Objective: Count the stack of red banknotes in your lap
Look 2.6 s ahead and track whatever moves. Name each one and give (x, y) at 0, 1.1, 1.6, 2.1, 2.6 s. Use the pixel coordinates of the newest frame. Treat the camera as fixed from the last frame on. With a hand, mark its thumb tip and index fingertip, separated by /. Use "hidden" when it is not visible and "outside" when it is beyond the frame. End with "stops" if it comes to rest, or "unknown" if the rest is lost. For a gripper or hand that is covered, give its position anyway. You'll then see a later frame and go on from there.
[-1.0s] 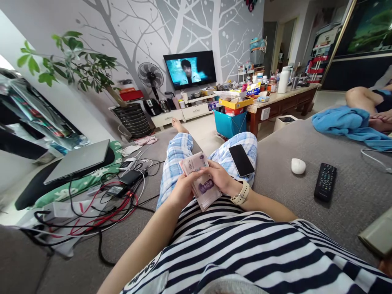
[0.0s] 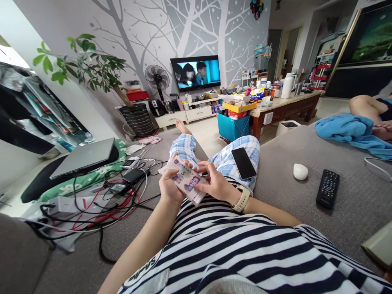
left hand: (180, 170)/(178, 153) (180, 167)/(179, 161) (179, 166)/(177, 161) (170, 163)/(173, 162) (170, 164)/(175, 159)
right hand: (193, 189)/(195, 168) (196, 206)/(188, 193) (198, 206)/(185, 193) (196, 201)/(186, 193) (197, 195)/(189, 197)

